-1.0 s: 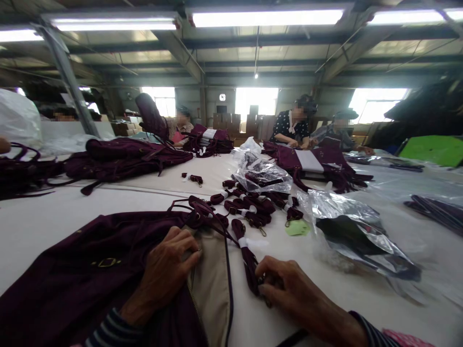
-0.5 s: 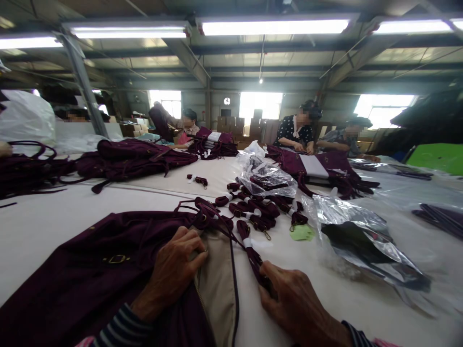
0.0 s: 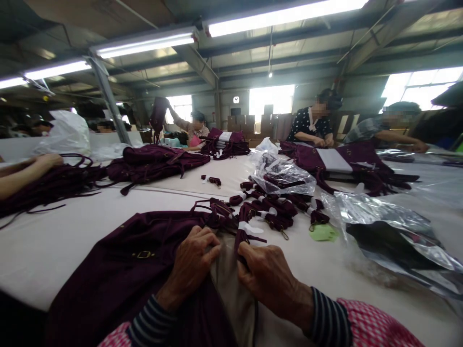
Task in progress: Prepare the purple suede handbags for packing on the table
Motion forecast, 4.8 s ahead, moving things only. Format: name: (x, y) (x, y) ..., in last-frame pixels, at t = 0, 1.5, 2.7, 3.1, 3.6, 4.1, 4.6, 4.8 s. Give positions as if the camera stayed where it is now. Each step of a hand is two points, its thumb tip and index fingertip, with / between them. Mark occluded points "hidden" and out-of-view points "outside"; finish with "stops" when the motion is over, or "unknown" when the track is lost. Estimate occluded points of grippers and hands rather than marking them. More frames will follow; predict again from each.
purple suede handbag with beige lining: (156, 280) (154, 288) (164, 285) (165, 285) (162, 279) (164, 280) (166, 287) (164, 289)
left hand: (220, 246)/(219, 254) (219, 243)/(219, 254) (220, 240)/(220, 246) (224, 226)/(219, 234) (222, 232)/(217, 238) (225, 236)/(222, 240) (215, 256)/(219, 253) (216, 261)/(217, 260)
right hand: (246, 261)/(243, 264) (230, 265)/(228, 260) (227, 270)/(224, 257) (232, 255)/(231, 247) (227, 263)/(223, 246) (234, 260)/(231, 263) (234, 260)/(237, 269) (233, 266)/(233, 272)

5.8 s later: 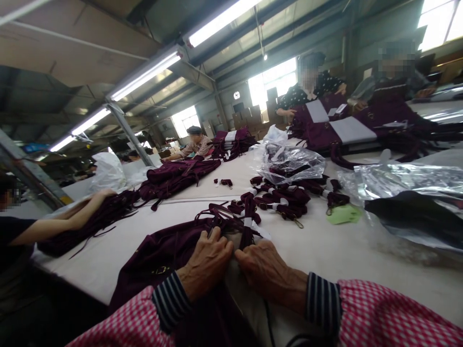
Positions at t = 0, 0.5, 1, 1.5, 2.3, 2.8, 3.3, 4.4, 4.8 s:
purple suede handbag with beige lining: (188, 287) (191, 294) (187, 296) (188, 292) (187, 303) stops
left hand: (226, 258)/(228, 257) (222, 243)/(223, 246) (221, 257)/(223, 256) (215, 259)/(220, 252) (212, 264)/(215, 255) (210, 258)/(211, 257) (212, 248)/(211, 252) (214, 247)/(211, 252) (211, 248)/(209, 259)
right hand: (247, 267)/(242, 265) (238, 260)/(241, 261) (237, 262)/(235, 267) (223, 264)/(220, 265) (232, 261)/(231, 267) (228, 264)/(230, 267) (229, 265)/(234, 270) (229, 264)/(231, 270) (223, 264)/(228, 270)

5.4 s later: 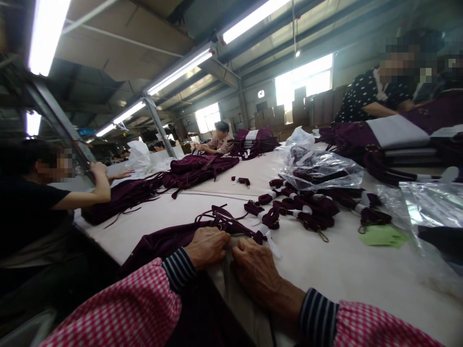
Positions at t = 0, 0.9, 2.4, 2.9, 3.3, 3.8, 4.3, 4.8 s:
purple suede handbag with beige lining: (199, 289) (195, 285) (189, 301) (188, 300) (188, 300) (187, 302) (185, 299) (180, 296)
bundled purple strap with white wrap and clasps: (263, 229) (264, 230) (261, 233) (260, 233) (260, 233) (260, 233) (260, 233) (252, 234)
left hand: (221, 251)/(224, 248) (225, 253)/(224, 251) (236, 252)/(235, 254) (235, 252)/(234, 254) (236, 252)/(235, 254) (236, 253)/(235, 254) (235, 254)/(236, 254) (233, 250)/(233, 254)
right hand: (238, 260)/(236, 264) (236, 259)/(236, 264) (251, 268)/(244, 271) (265, 259)/(264, 263) (262, 263)/(261, 271) (259, 265)/(258, 270) (252, 261)/(255, 267) (233, 247)/(239, 254)

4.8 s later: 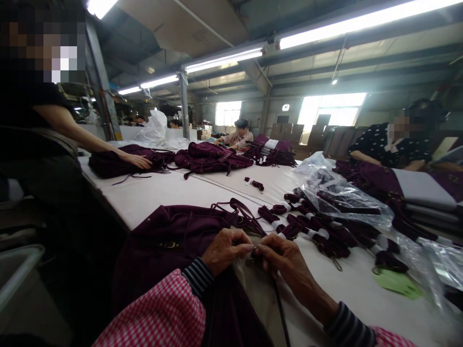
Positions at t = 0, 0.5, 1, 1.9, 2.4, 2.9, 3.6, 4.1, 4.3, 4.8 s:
purple suede handbag with beige lining: (195, 275) (188, 267) (189, 253) (199, 246) (204, 242) (213, 280) (223, 270) (233, 257) (224, 257) (220, 238)
bundled purple strap with white wrap and clasps: (273, 239) (263, 248) (260, 255) (263, 253) (265, 252) (263, 249) hidden hidden hidden hidden

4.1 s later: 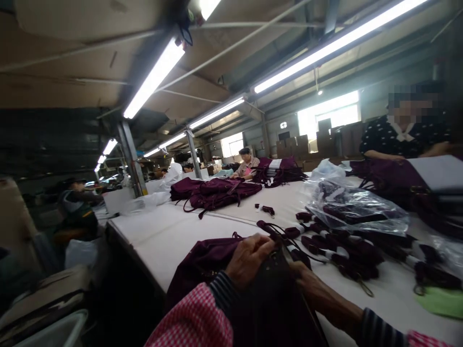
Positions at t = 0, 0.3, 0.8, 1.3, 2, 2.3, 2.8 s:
purple suede handbag with beige lining: (242, 294) (238, 296) (236, 276) (236, 277) (247, 302) (251, 326) (246, 335)
left hand: (276, 249)/(278, 250) (284, 304)/(287, 281) (272, 216)/(268, 223) (271, 225)/(266, 225) (273, 225)/(267, 220) (298, 278)/(298, 266) (297, 276)/(295, 263)
right hand: (277, 275)/(275, 283) (306, 266)/(306, 271) (285, 233)/(281, 219) (293, 237)/(286, 239) (341, 314)/(330, 316) (340, 320)/(333, 322) outside

